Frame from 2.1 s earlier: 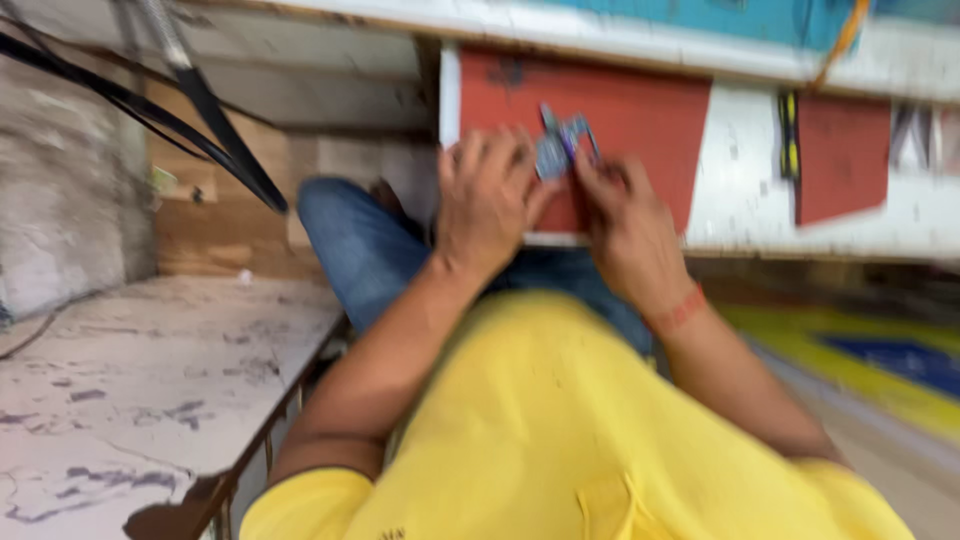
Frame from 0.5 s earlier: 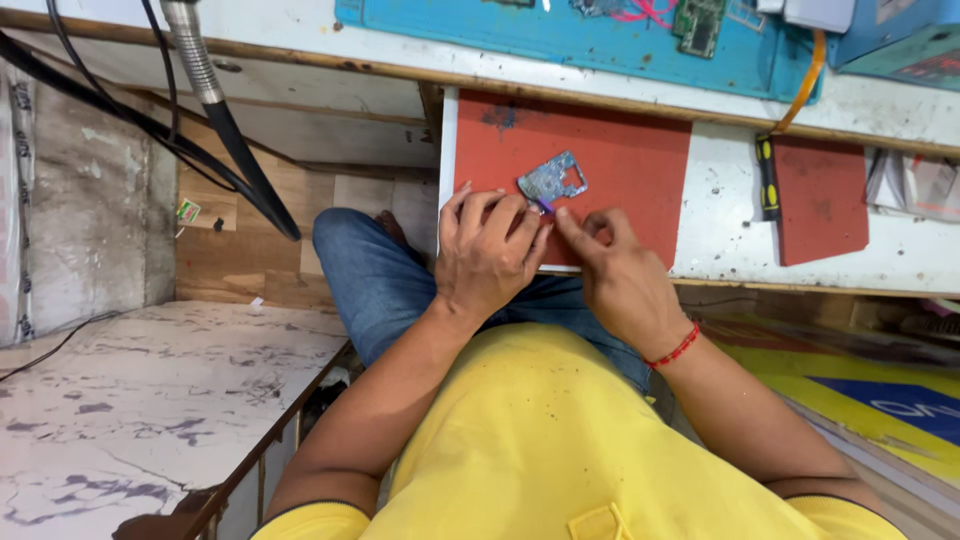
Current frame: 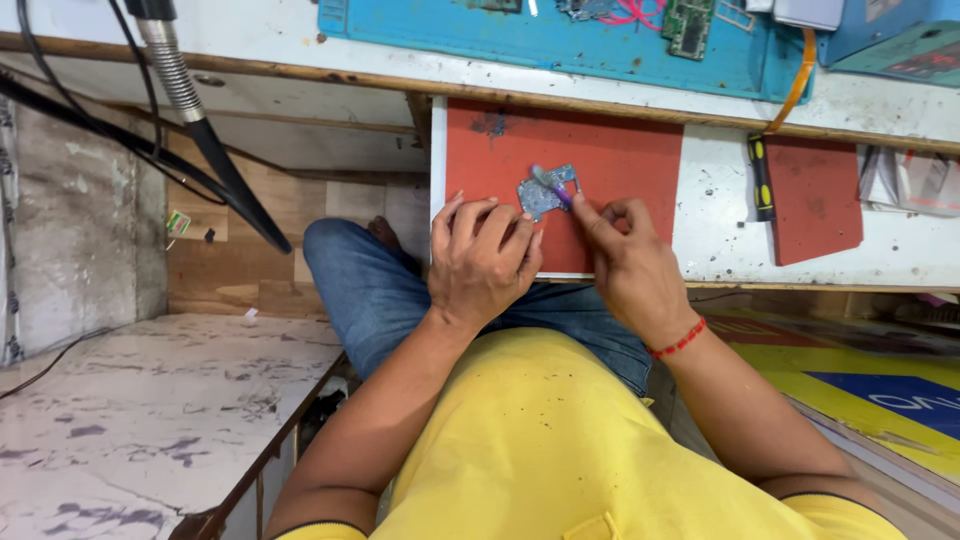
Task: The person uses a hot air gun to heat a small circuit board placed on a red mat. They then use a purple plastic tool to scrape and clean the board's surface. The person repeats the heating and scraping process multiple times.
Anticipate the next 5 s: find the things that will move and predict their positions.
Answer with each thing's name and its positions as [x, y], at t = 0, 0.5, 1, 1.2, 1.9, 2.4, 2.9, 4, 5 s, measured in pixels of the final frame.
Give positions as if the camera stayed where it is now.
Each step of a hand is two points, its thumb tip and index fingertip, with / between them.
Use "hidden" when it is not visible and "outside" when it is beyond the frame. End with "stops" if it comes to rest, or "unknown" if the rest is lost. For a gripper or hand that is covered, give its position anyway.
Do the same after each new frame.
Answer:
small blue circuit board: [546, 192] [560, 197] [565, 195] [563, 194] [564, 191] [568, 186] [578, 186] [580, 186] [572, 185]
purple plastic brush: [559, 191] [564, 209] [569, 213] [577, 206] [565, 212] [568, 215] [570, 215] stops
left hand: [538, 232]/[526, 218] [546, 229]/[528, 192] [545, 227]/[542, 178] [552, 225]/[539, 177] [551, 221]/[532, 178] [554, 222]/[533, 172] [562, 223]/[546, 183] [563, 224]/[544, 176] [562, 228]/[545, 185]
right hand: [599, 245]/[577, 201] [606, 258]/[577, 215] [622, 265]/[581, 219] [620, 257]/[577, 210] [612, 254]/[578, 212] [615, 266]/[577, 215] [625, 263]/[586, 212] [613, 254]/[582, 202] [625, 258]/[587, 211]

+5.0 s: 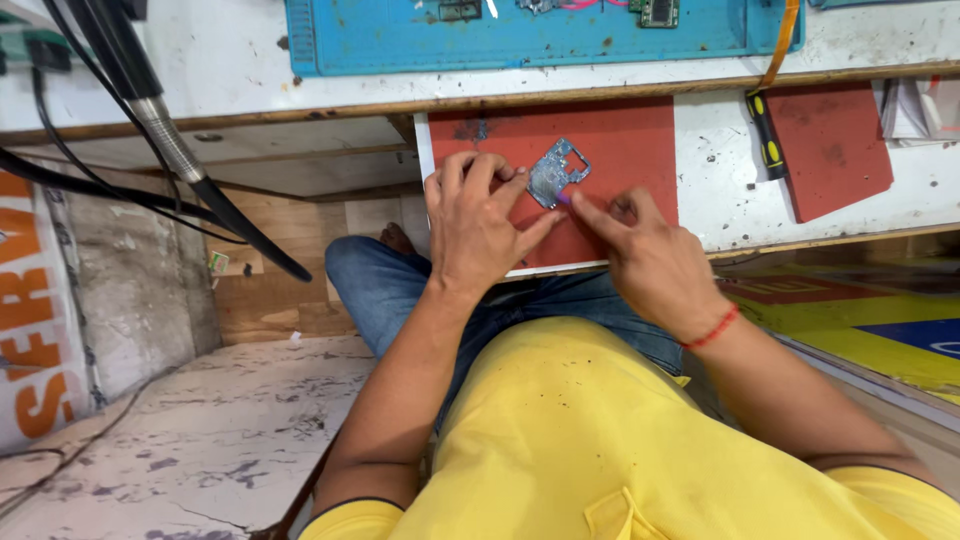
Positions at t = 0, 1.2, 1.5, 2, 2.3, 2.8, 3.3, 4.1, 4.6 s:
small blue circuit board: [555, 172] [567, 164] [569, 171] [563, 185] [558, 192] stops
purple plastic brush: [562, 197] [588, 171] [568, 188] [568, 197] [584, 183] [568, 184] [553, 210] [570, 186] [577, 171]
left hand: [552, 216]/[528, 176] [564, 202]/[536, 142] [561, 201]/[535, 157] [556, 214]/[527, 180] [556, 220]/[525, 181] [544, 224]/[504, 193] [536, 221]/[514, 203] [538, 222]/[516, 189] [542, 218]/[521, 191]
right hand: [620, 238]/[575, 196] [631, 225]/[596, 175] [613, 231]/[577, 186] [617, 242]/[584, 202] [623, 242]/[589, 188] [616, 243]/[565, 200] [616, 243]/[572, 193] [614, 233]/[573, 185] [621, 236]/[580, 182]

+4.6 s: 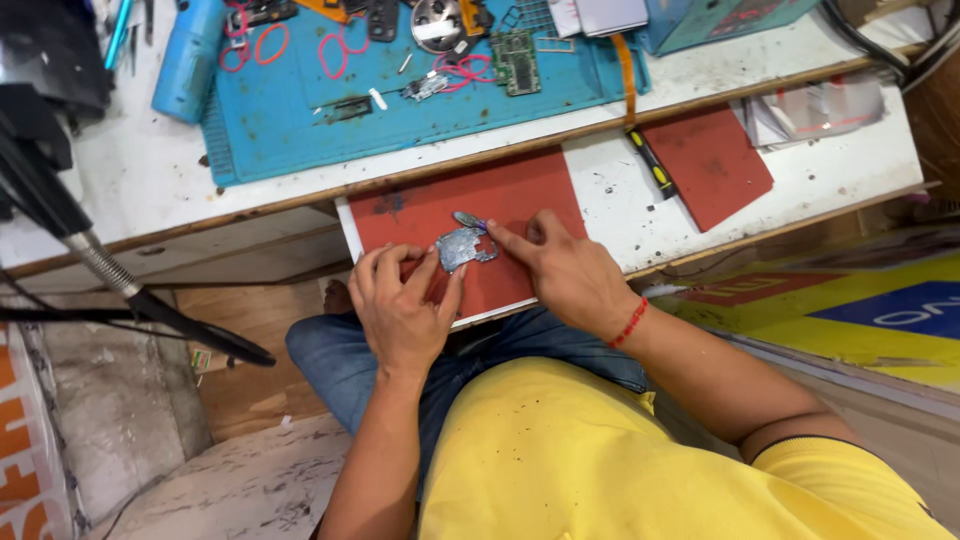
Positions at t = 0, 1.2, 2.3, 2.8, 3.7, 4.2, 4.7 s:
small blue circuit board: [463, 246] [445, 231] [440, 240] [441, 246] [428, 243] [435, 240] [430, 247]
purple plastic brush: [483, 225] [458, 221] [453, 258] [460, 251] [437, 237] [444, 251] [447, 228]
left hand: [461, 274]/[436, 255] [458, 257]/[415, 245] [452, 269]/[422, 259] [451, 276]/[421, 266] [445, 274]/[420, 272] stops
right hand: [539, 272]/[487, 234] [512, 263]/[468, 234] [520, 269]/[465, 245] [507, 269]/[453, 239] [501, 268]/[448, 245] [497, 266]/[448, 243] [503, 262]/[451, 237]

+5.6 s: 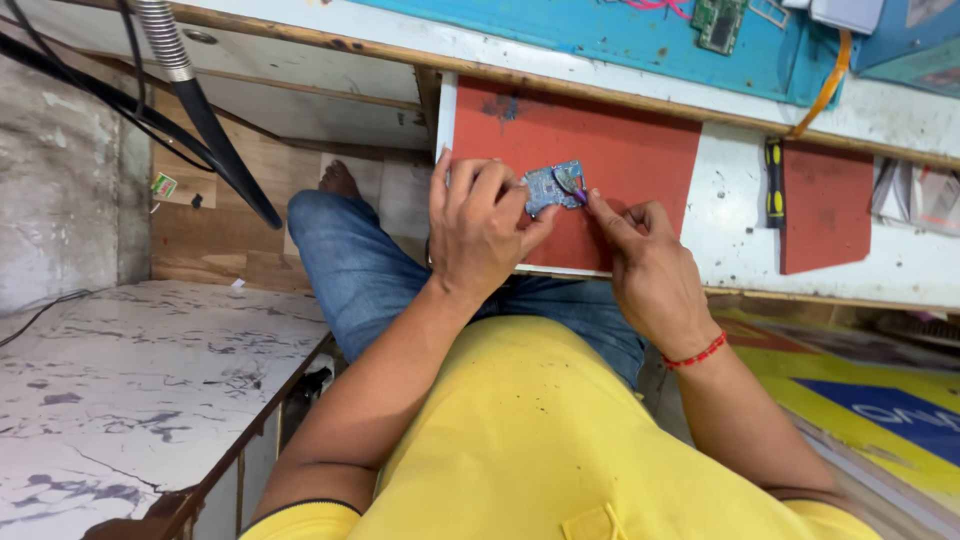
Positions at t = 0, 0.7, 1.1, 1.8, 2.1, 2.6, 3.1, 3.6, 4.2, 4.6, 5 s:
small blue circuit board: [552, 187] [560, 170] [569, 166] [572, 173] [570, 186] [565, 193] [590, 173] [586, 169] [584, 173] stops
purple plastic brush: [581, 195] [556, 187] [563, 158] [589, 172] [577, 189] [563, 201] [567, 199] [612, 181] [600, 192] [590, 189] [594, 202]
left hand: [549, 204]/[520, 190] [543, 209]/[528, 185] [558, 212]/[539, 154] [558, 210]/[541, 159] [561, 226]/[543, 176] [558, 228]/[528, 192] [561, 220]/[537, 196] [579, 211]/[560, 173] [566, 203]/[556, 177] stops
right hand: [621, 235]/[589, 179] [617, 236]/[574, 185] [611, 242]/[574, 185] [623, 248]/[582, 192] [607, 237]/[586, 190] [613, 228]/[581, 187] [606, 252]/[584, 200] [637, 245]/[614, 197] [640, 241]/[615, 190] [631, 247]/[601, 192] [629, 239]/[602, 190]

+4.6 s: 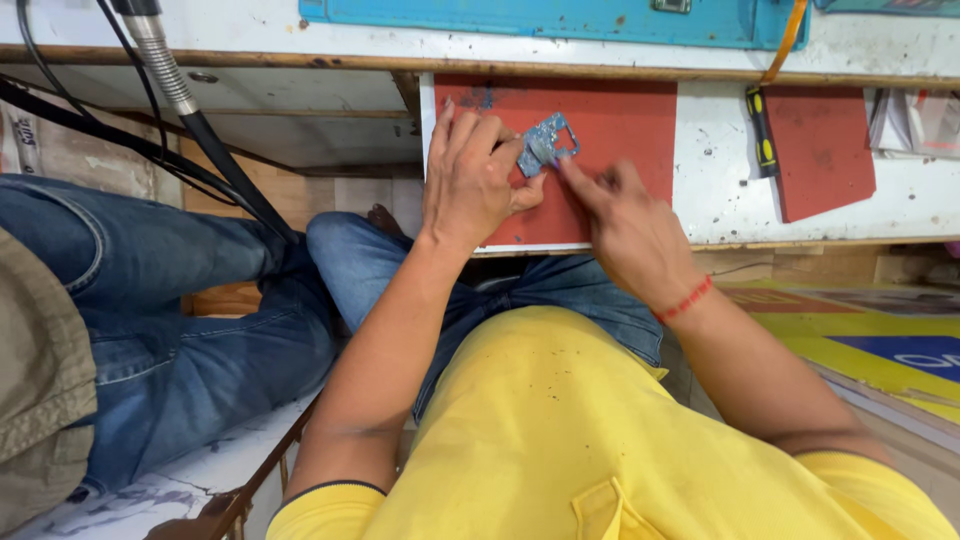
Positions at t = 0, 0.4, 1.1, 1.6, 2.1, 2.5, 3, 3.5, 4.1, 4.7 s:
purple plastic brush: [557, 159] [562, 171] [553, 141] [562, 139] [563, 142] [543, 152] [563, 162] [559, 175] [553, 172] [549, 176]
left hand: [535, 180]/[522, 149] [533, 180]/[521, 145] [538, 172]/[520, 146] [534, 176]/[513, 121] [536, 178]/[509, 132] [535, 178]/[508, 136] [539, 182]/[517, 145] [538, 182]/[514, 141] [535, 190]/[509, 150] [534, 191]/[506, 156]
right hand: [604, 210]/[567, 161] [601, 203]/[568, 158] [606, 177]/[567, 132] [600, 187]/[568, 137] [604, 186]/[571, 139] [597, 190]/[559, 142] [614, 203]/[575, 155] [607, 227]/[569, 170] [599, 227]/[558, 173] [589, 221]/[560, 181]

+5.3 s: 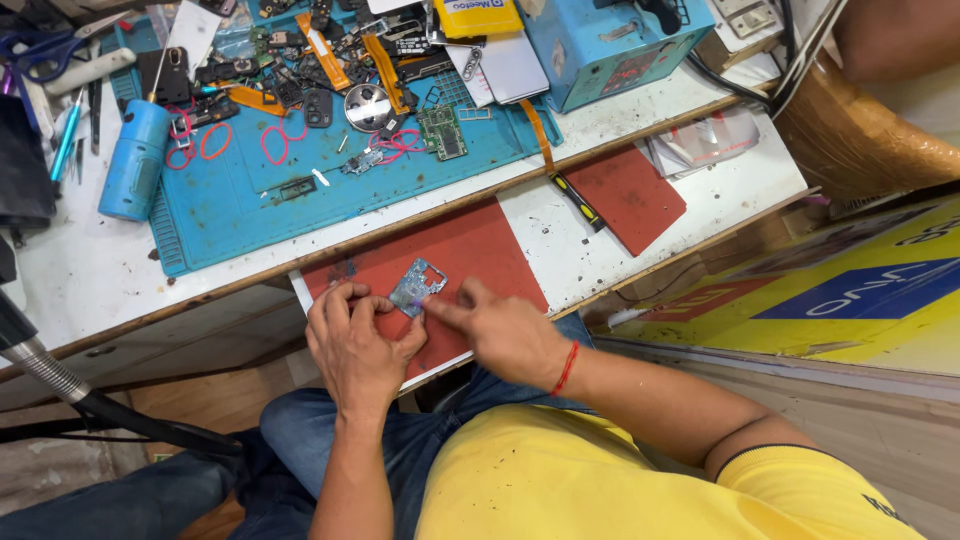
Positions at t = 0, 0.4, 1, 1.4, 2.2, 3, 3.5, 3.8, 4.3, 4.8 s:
purple plastic brush: [415, 307] [428, 314] [422, 283] [422, 305] [435, 274] [428, 266] [471, 249] [458, 258] [439, 271] [420, 295]
left hand: [415, 321]/[384, 312] [420, 327]/[389, 300] [417, 337]/[383, 315] [417, 323]/[384, 301] [421, 319]/[381, 295] [417, 317]/[391, 293] [416, 319]/[392, 295] [412, 322]/[387, 300] [418, 314]/[389, 291] [421, 320]/[385, 301]
right hand: [473, 325]/[426, 293] [490, 343]/[440, 311] [481, 328]/[425, 296] [484, 317]/[430, 289] [481, 308]/[439, 278] [485, 302]/[440, 271] [531, 300]/[493, 275] unknown

